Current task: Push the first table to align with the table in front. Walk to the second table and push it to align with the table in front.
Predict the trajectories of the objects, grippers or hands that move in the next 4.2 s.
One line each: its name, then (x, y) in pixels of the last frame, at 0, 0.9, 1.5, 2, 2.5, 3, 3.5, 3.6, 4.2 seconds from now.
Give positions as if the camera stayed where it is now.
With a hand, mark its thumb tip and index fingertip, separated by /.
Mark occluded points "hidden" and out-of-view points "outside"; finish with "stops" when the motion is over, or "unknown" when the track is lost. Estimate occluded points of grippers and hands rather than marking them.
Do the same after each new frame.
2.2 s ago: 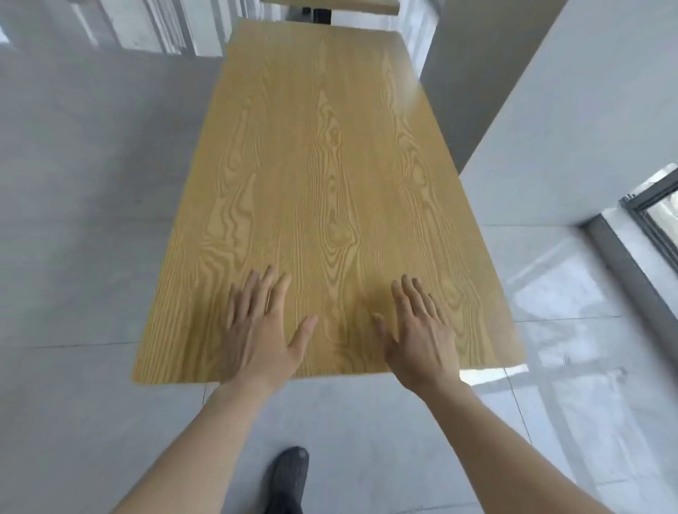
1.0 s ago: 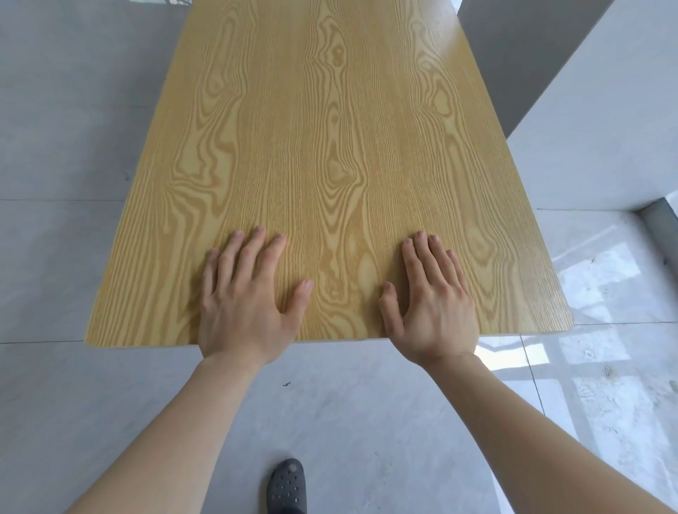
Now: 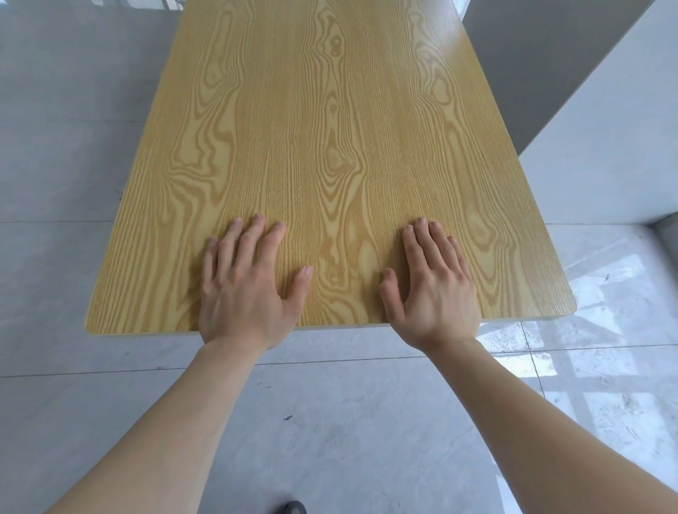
light wood-grain table: (331, 127) (340, 80) (340, 80) (340, 80) (340, 80) (340, 80) hidden hidden hidden
left hand: (304, 263)/(275, 224) (293, 287)/(277, 249) outside outside outside outside outside outside outside
right hand: (392, 267)/(416, 229) (398, 310)/(418, 289) (152, 130)/(241, 113) outside outside outside outside outside outside

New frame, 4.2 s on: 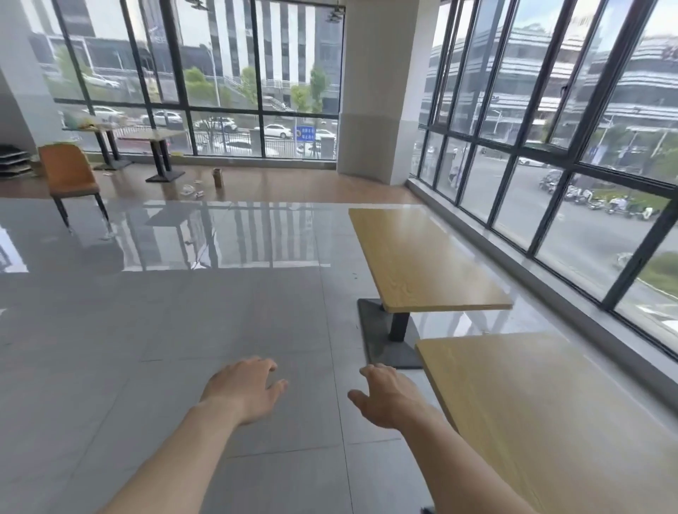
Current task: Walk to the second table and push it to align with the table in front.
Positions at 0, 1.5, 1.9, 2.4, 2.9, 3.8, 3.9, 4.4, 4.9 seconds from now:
light wood-grain table: (420, 253) (420, 253) (420, 253) (420, 253) (420, 253) (420, 253) (406, 257) (408, 258) (411, 267)
left hand: (286, 377)/(277, 361) (306, 182)/(303, 184) (314, 165)/(313, 167) (352, 161)/(352, 162) (402, 169)/(407, 171) (380, 209)/(385, 212) (381, 211)/(387, 215) (382, 213)/(388, 217) (383, 219)/(390, 222)
right hand: (350, 387)/(364, 373) (322, 186)/(327, 186) (327, 169)/(332, 171) (363, 168)/(368, 170) (403, 178)/(410, 182) (367, 210)/(364, 214) (367, 212)/(364, 216) (367, 214)/(364, 216) (368, 220)/(365, 222)

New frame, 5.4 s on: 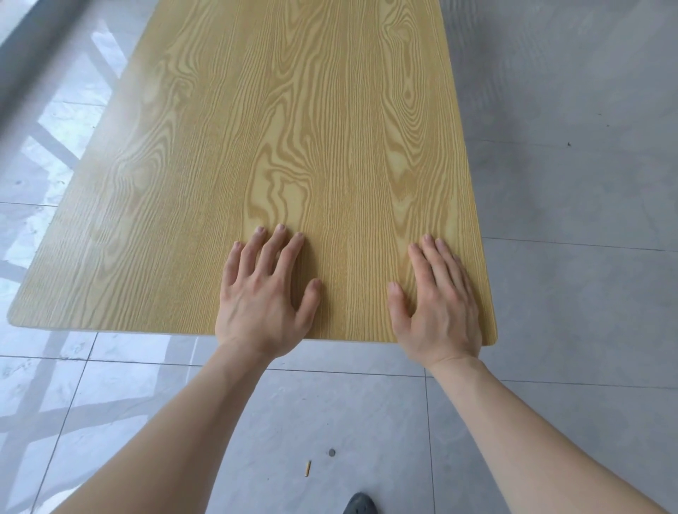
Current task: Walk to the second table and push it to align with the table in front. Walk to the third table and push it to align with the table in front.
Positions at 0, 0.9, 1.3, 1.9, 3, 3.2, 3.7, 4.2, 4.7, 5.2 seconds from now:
light wood-grain table: (286, 140) (279, 153) (251, 115) (251, 115) (251, 115) (251, 115) (251, 115) (251, 115) (277, 148) (271, 125)
left hand: (313, 279)/(294, 237) (311, 282)/(292, 239) (332, 266)/(301, 239) outside/(627, 50) outside outside outside outside outside outside
right hand: (398, 280)/(421, 244) (400, 284)/(422, 247) (417, 284)/(421, 248) outside outside outside outside outside outside outside

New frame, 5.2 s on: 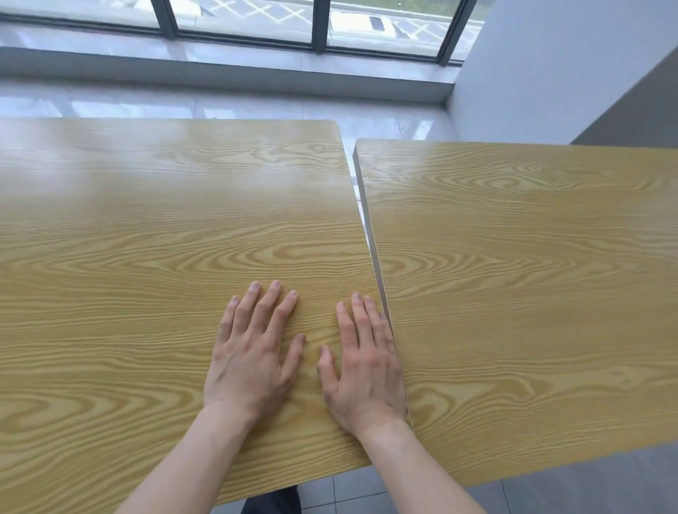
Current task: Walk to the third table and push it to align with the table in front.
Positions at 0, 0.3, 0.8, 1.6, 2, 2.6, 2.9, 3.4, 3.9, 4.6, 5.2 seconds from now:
light wood-grain table: (180, 291) (186, 280) (186, 280) (218, 269) (221, 269) (217, 274) (191, 283) (191, 283) (191, 283) (183, 290) (171, 297)
left hand: (300, 338)/(289, 298) (278, 235)/(266, 211) (242, 116)/(228, 103) (259, 135)/(242, 143) (258, 136)/(241, 143) (259, 141)/(242, 149) (257, 141)/(246, 126) (297, 294)/(282, 257) (316, 410)/(297, 356) (322, 405)/(301, 352) (319, 407)/(299, 358)
right hand: (325, 347)/(344, 305) (310, 248)/(324, 221) (265, 128)/(280, 107) (283, 144)/(296, 126) (281, 146)/(296, 127) (282, 154)/(297, 136) (284, 151)/(298, 130) (321, 302)/(333, 269) (330, 407)/(343, 361) (341, 402)/(346, 358) (338, 402)/(345, 358)

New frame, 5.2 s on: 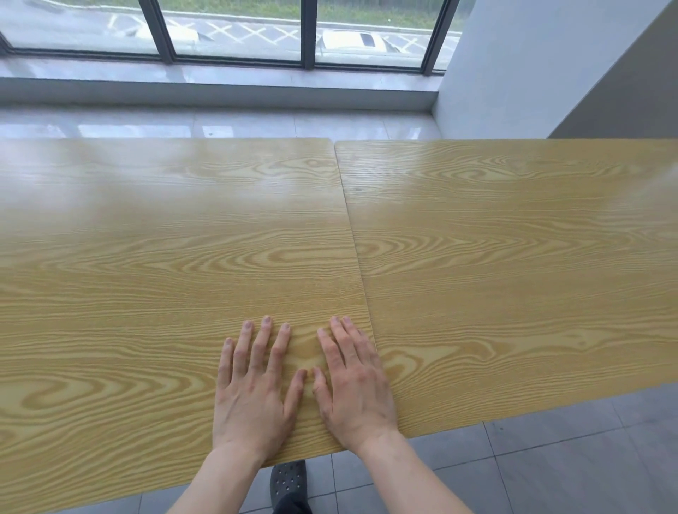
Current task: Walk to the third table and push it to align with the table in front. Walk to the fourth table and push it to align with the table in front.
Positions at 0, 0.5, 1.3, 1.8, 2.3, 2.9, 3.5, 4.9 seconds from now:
left hand: (300, 372)/(283, 332) (325, 302)/(311, 271) outside outside outside outside outside outside
right hand: (317, 367)/(324, 330) (369, 310)/(378, 284) outside outside outside outside outside outside

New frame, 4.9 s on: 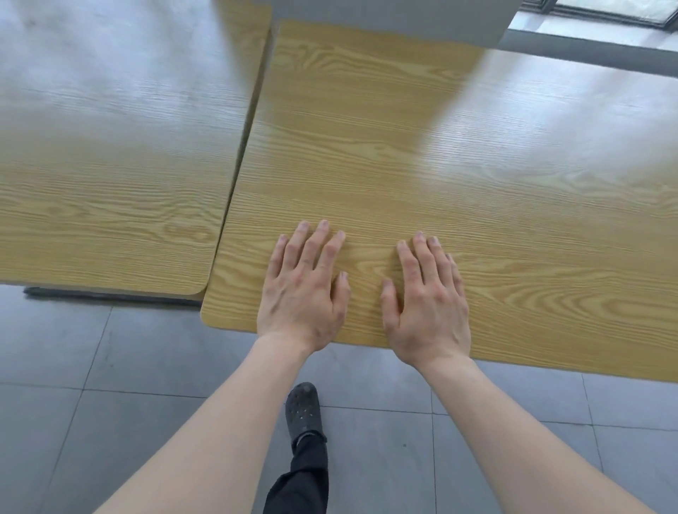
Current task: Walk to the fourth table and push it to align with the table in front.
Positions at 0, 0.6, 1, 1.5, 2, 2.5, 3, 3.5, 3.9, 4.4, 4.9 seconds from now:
light wood-grain table: (477, 201) (481, 193) (525, 214) (525, 214) (525, 214) (448, 207) (432, 197) (423, 187) (452, 192) stops
left hand: (342, 271)/(337, 232) (348, 233)/(346, 199) (363, 121)/(357, 97) outside (410, 5)/outside (405, 16)/(385, 42) (387, 21)/(370, 45) (374, 22)/(359, 42) (349, 31)/(342, 16) (338, 134)/(326, 109) (346, 251)/(332, 214)
right hand: (391, 280)/(408, 244) (395, 245)/(412, 216) (436, 137)/(450, 107) (508, 2)/outside (463, 18)/(479, 13) (449, 29)/(457, 55) (434, 28)/(445, 54) (426, 28)/(436, 51) (402, 55)/(417, 47) (389, 168)/(402, 153) (392, 255)/(413, 221)

